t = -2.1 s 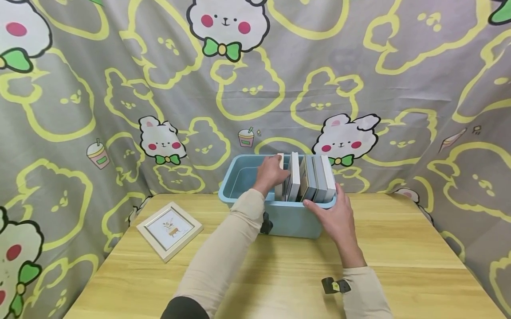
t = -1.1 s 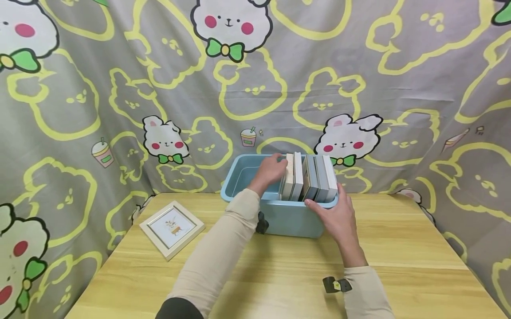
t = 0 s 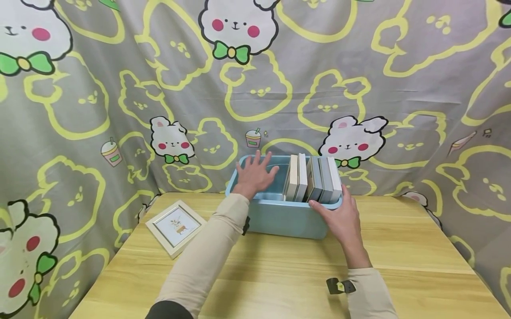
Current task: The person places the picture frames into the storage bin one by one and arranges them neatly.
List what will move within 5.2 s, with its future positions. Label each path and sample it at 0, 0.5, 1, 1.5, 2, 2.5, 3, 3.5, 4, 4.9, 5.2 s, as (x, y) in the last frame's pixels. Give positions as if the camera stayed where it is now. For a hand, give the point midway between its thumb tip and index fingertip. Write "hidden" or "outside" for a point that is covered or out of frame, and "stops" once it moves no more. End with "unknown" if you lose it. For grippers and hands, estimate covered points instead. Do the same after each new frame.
left hand: (274, 159) (263, 159) (246, 159) (229, 162) (216, 167) (204, 177) (201, 196) (201, 218) (195, 230) (196, 233) (197, 226)

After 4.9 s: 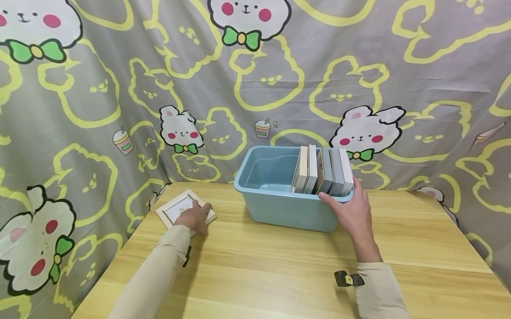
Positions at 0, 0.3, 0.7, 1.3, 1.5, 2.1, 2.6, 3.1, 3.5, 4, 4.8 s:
cream picture frame with cartoon print: (185, 213) (185, 212) (181, 210) (176, 209) (173, 209) (167, 209) hidden hidden hidden (183, 196) (189, 187)
left hand: (205, 222) (206, 215) (204, 205) (202, 199) (203, 194) (199, 188) (194, 184) (193, 181) (189, 174) (189, 162) (191, 147)

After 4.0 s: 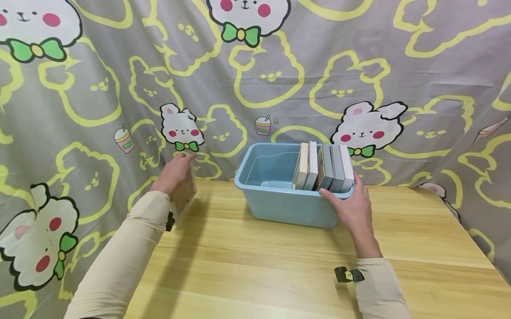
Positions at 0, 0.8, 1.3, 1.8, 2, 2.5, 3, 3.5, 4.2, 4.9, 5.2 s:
cream picture frame with cartoon print: (184, 193) (191, 184) (207, 172) (215, 158) (219, 155) (228, 150) (243, 145) (253, 150) (263, 158) (273, 165) (278, 168)
left hand: (190, 160) (191, 145) (202, 125) (214, 113) (219, 109) (230, 102) (245, 98) (255, 107) (268, 118) (279, 131) (285, 136)

